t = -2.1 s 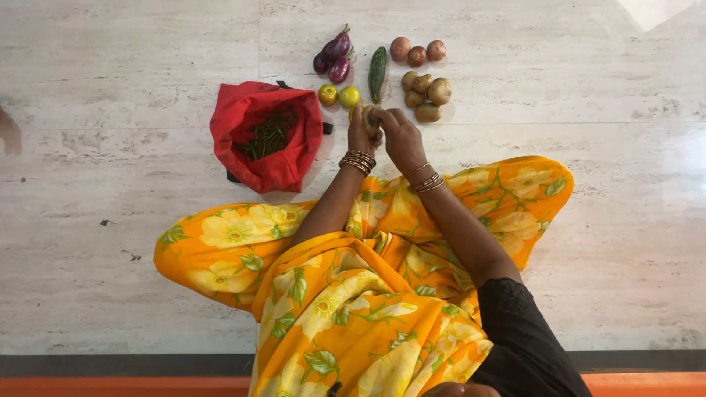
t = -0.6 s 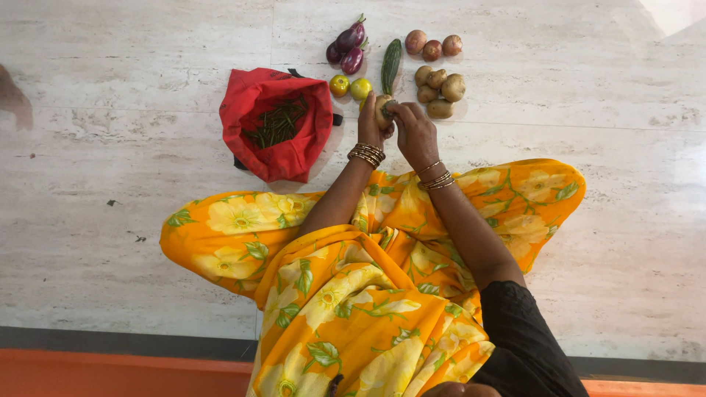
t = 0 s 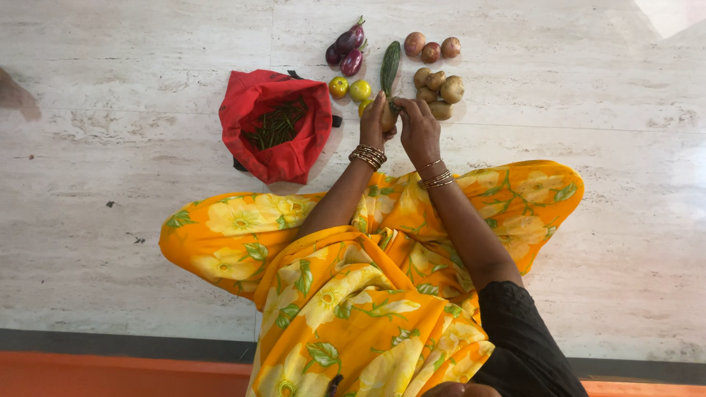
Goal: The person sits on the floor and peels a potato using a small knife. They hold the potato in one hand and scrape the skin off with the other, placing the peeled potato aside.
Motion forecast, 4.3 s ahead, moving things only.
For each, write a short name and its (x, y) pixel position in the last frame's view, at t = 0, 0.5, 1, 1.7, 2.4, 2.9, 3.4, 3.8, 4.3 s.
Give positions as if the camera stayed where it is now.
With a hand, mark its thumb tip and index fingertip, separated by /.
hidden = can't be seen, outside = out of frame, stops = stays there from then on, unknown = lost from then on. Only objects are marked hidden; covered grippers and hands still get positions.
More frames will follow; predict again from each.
small grey scraping tool (knife): (394, 106) (395, 107) (395, 108) (386, 115) (381, 120) stops
left hand: (378, 92)/(391, 105) (381, 93)/(391, 107) (381, 93)/(390, 109) (373, 91)/(384, 111) (359, 97)/(374, 114) (370, 101)/(380, 109) (369, 104)/(381, 109) (369, 102)/(381, 109) (367, 98)/(381, 108)
right hand: (402, 111)/(398, 101) (405, 113)/(399, 101) (405, 111)/(399, 102) (398, 118)/(392, 109) (391, 129)/(385, 116) (393, 121)/(387, 112) stops

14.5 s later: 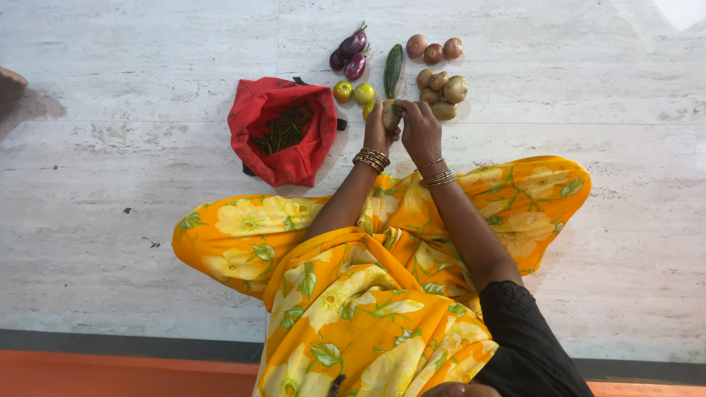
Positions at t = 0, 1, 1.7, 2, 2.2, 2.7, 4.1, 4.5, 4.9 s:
right hand: (405, 111)/(400, 103) (413, 106)/(409, 99) (398, 119)/(394, 113) (396, 121)/(391, 114) (402, 113)/(396, 107) stops

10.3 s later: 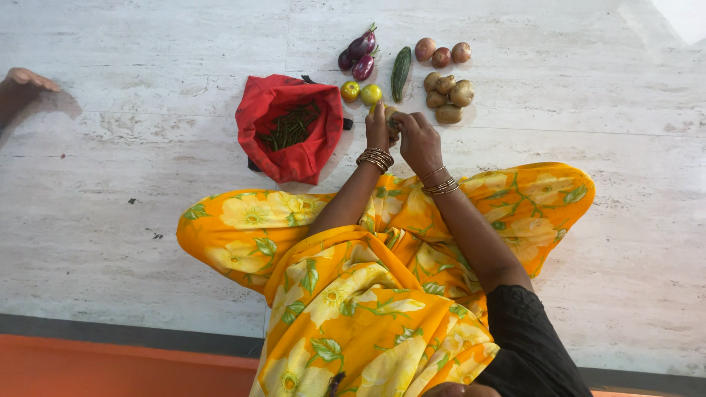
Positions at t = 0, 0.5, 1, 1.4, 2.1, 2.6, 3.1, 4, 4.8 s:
brown potato: (392, 118) (395, 122) (393, 119) (391, 117) (393, 114) (397, 115) (392, 113) (398, 115) (406, 117)
small grey scraping tool (knife): (394, 122) (397, 118) (397, 117) (393, 121) (398, 116) (403, 112) (395, 120) (399, 120) (410, 116)
left hand: (378, 101)/(391, 110) (385, 103)/(397, 116) (382, 101)/(397, 110) (383, 99)/(396, 109) (384, 98)/(397, 109) (388, 99)/(400, 111) (379, 100)/(394, 108) (387, 100)/(400, 113) (395, 100)/(408, 112)
right hand: (401, 125)/(397, 117) (406, 120)/(400, 112) (404, 121)/(400, 112) (401, 125)/(396, 115) (405, 122)/(402, 114) (411, 115)/(408, 109) (403, 124)/(399, 116) (406, 123)/(401, 115) (416, 116)/(412, 110)

